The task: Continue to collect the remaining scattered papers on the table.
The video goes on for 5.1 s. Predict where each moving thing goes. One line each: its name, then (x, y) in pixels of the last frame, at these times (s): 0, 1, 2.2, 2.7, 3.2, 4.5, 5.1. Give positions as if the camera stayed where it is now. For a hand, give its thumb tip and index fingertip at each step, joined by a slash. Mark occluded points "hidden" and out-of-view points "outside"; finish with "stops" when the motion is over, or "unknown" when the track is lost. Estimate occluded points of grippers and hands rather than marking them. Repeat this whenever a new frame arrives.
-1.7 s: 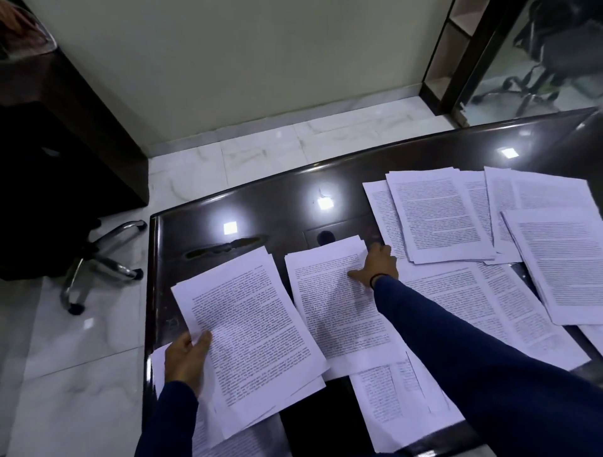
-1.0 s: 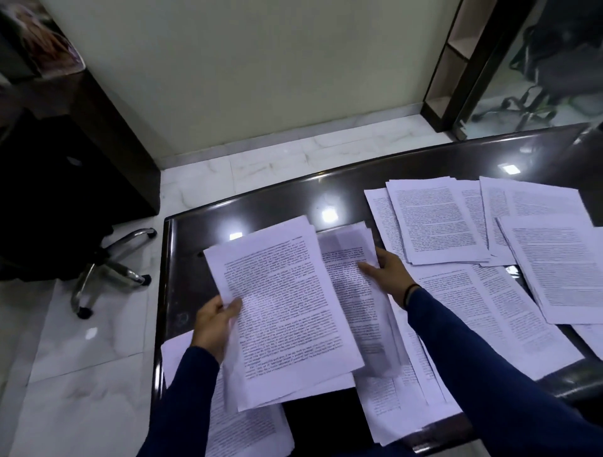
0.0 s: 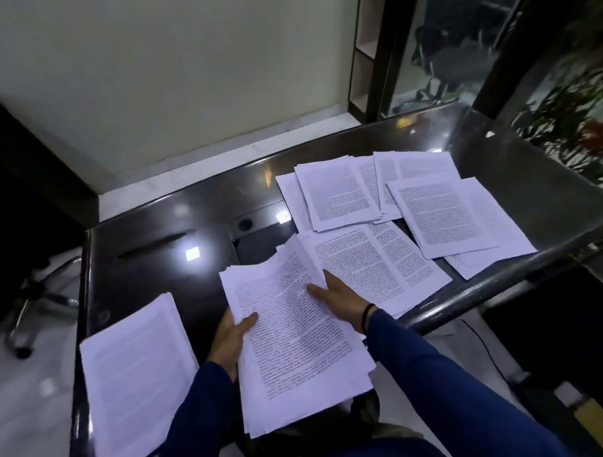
stack of printed papers: (297, 335) (267, 334) (290, 290) (316, 260) (318, 239) (323, 219) (329, 290)
printed paper sheet: (353, 264) (353, 278) hidden hidden hidden hidden hidden
printed paper sheet: (336, 193) (336, 193) (336, 193) (336, 193) (337, 199) (323, 179) hidden
printed paper sheet: hidden hidden (357, 243) (357, 243) (357, 243) (357, 243) (351, 261)
left hand: (260, 319)/(256, 303) (230, 328)/(218, 322) (249, 270)/(254, 268) (289, 247)/(293, 232) (294, 230)/(300, 218) (296, 204)/(299, 192) (294, 286)/(285, 277)
right hand: (307, 285)/(302, 277) (361, 262)/(374, 260) (308, 269)/(304, 260) (352, 205)/(349, 206) (315, 182)/(298, 184) (375, 141)/(364, 141) (339, 255)/(331, 255)

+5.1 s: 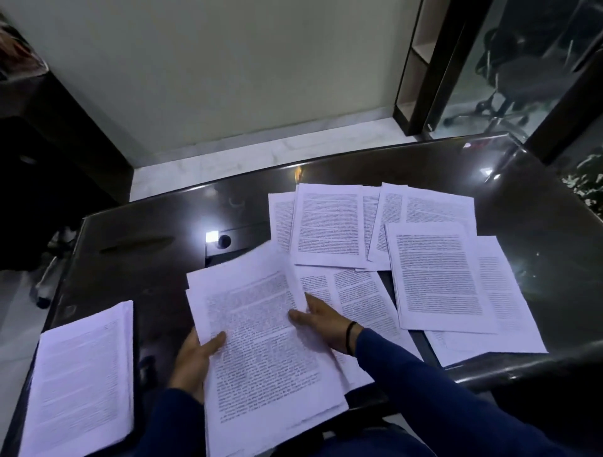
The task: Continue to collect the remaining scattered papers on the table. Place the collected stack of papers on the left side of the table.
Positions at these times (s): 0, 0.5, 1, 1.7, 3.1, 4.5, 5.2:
stack of printed papers: (264, 351) (202, 387) (169, 386) (275, 333) (391, 284) (341, 280) (326, 276)
printed paper sheet: (297, 324) (299, 329) (285, 326) hidden hidden hidden hidden
printed paper sheet: (438, 276) (438, 276) (438, 276) (438, 276) (451, 271) hidden hidden
left hand: (226, 338)/(224, 322) (158, 387)/(148, 372) (125, 379)/(115, 359) (241, 307)/(240, 297) (364, 273)/(358, 261) (305, 288)/(294, 270) (297, 275)/(279, 272)
right hand: (283, 314)/(281, 308) (311, 332)/(334, 302) (305, 324)/(302, 317) (313, 319)/(318, 296) (409, 229)/(405, 226) (367, 260)/(353, 247) (350, 261)/(355, 243)

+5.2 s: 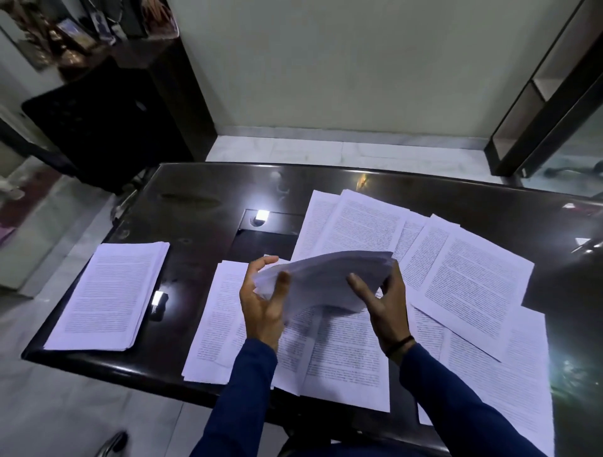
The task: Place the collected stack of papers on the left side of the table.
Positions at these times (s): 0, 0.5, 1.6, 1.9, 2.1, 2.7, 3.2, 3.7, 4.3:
stack of printed papers: (320, 281) (328, 274) (326, 285) (312, 293) (306, 285) (300, 292) (287, 290) (254, 316) (123, 304)
left hand: (288, 268)/(281, 262) (285, 260)/(291, 260) (279, 261)/(280, 246) (271, 262)/(269, 241) (270, 262)/(268, 246) (270, 301)/(270, 296) (251, 285)/(250, 264) (219, 312)/(213, 286) (91, 322)/(96, 306)
right hand: (350, 276)/(364, 261) (364, 231)/(359, 252) (367, 238)/(364, 239) (350, 258)/(346, 245) (345, 267)/(345, 252) (338, 304)/(340, 285) (322, 271)/(321, 251) (293, 288)/(284, 275) (169, 290)/(161, 282)

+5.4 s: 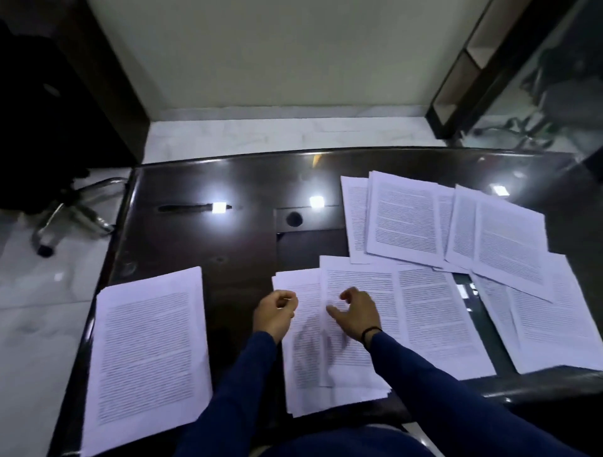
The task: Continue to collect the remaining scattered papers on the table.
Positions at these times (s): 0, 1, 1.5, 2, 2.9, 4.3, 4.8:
stack of printed papers: (358, 320) (270, 312) (239, 338) (255, 299) (282, 364) (311, 299) (381, 293)
printed paper sheet: (301, 339) (301, 339) (332, 332) (364, 293) hidden hidden hidden
printed paper sheet: hidden hidden hidden (344, 365) (344, 365) (328, 276) (389, 261)
left hand: (294, 300)/(295, 300) (229, 319)/(227, 313) (194, 345)/(195, 337) (209, 290)/(211, 284) (238, 348)/(244, 346) (292, 290)/(312, 282) (351, 261)/(370, 230)
right hand: (327, 308)/(342, 300) (353, 312)/(361, 306) (351, 321)/(366, 315) (353, 268)/(343, 272) (302, 332)/(301, 320) (352, 290)/(359, 296) (409, 283)/(418, 284)

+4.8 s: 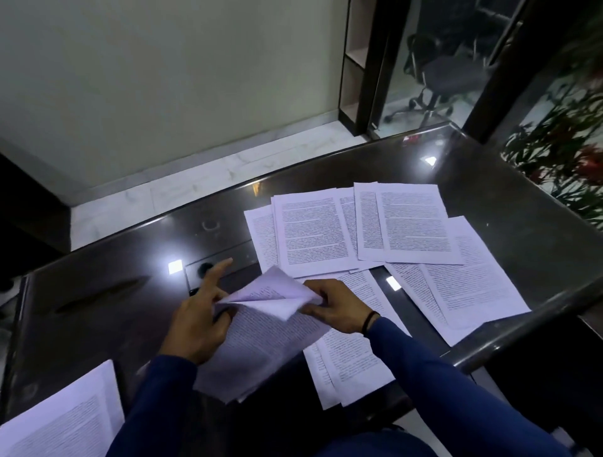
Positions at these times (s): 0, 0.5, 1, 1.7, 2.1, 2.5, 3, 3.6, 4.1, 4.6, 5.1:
stack of printed papers: (259, 335) (241, 342) (244, 375) (279, 409) (253, 421) (222, 412) (309, 402) (353, 362) (372, 301) (373, 253) (383, 255)
printed paper sheet: hidden hidden hidden (354, 338) (342, 341) (337, 334) (327, 391) hidden hidden hidden hidden
printed paper sheet: (416, 222) (416, 222) (416, 222) (416, 222) (416, 222) (416, 222) (416, 222) (416, 222) (416, 222) (410, 233) (414, 233)
left hand: (229, 309)/(237, 273) (208, 332)/(207, 327) (200, 364)/(203, 352) (229, 390)/(233, 386) (207, 410)/(202, 397) (159, 412)/(160, 403) (256, 369)/(266, 355) (310, 327)/(324, 334) (337, 286)/(342, 281) (341, 246)/(349, 236) (351, 243)/(359, 238)
right hand: (297, 307)/(302, 307) (362, 308)/(387, 282) (378, 322)/(375, 325) (311, 370)/(319, 350) (356, 345)/(384, 312) (363, 337)/(361, 327) (286, 336)/(277, 346) (375, 324)/(373, 311) (422, 261)/(414, 255) (394, 203)/(392, 177) (417, 181)/(414, 182)

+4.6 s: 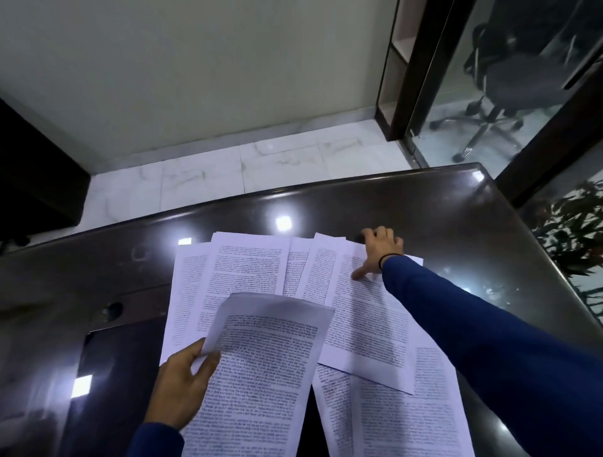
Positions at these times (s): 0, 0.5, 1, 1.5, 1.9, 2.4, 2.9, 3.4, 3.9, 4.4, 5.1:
stack of printed papers: (256, 377) (266, 386) (269, 352) (233, 386) (206, 359) (216, 392) (209, 432) outside (176, 432) (223, 409) (270, 409)
printed paper sheet: (369, 316) (372, 320) (290, 332) hidden hidden hidden hidden hidden hidden hidden hidden
printed paper sheet: (318, 273) (318, 273) (318, 273) (318, 273) (339, 309) (327, 293) (276, 348) hidden hidden hidden hidden
left hand: (219, 355)/(227, 349) (230, 356)/(237, 356) (221, 383)/(251, 375) (198, 365)/(218, 338) (169, 358)/(198, 328) (190, 368)/(225, 352) (166, 415)/(209, 396) outside/(80, 414) outside (184, 424)/(187, 416) (229, 394)/(237, 381)
right hand: (352, 278)/(365, 238) (387, 256)/(384, 255) (329, 324)/(326, 330) (311, 327)/(304, 319) (346, 277)/(361, 243) (348, 271)/(351, 269) (293, 385)/(293, 379) (211, 436)/(226, 394) (253, 447)/(244, 441) (284, 406)/(279, 389) (440, 407)/(447, 401)

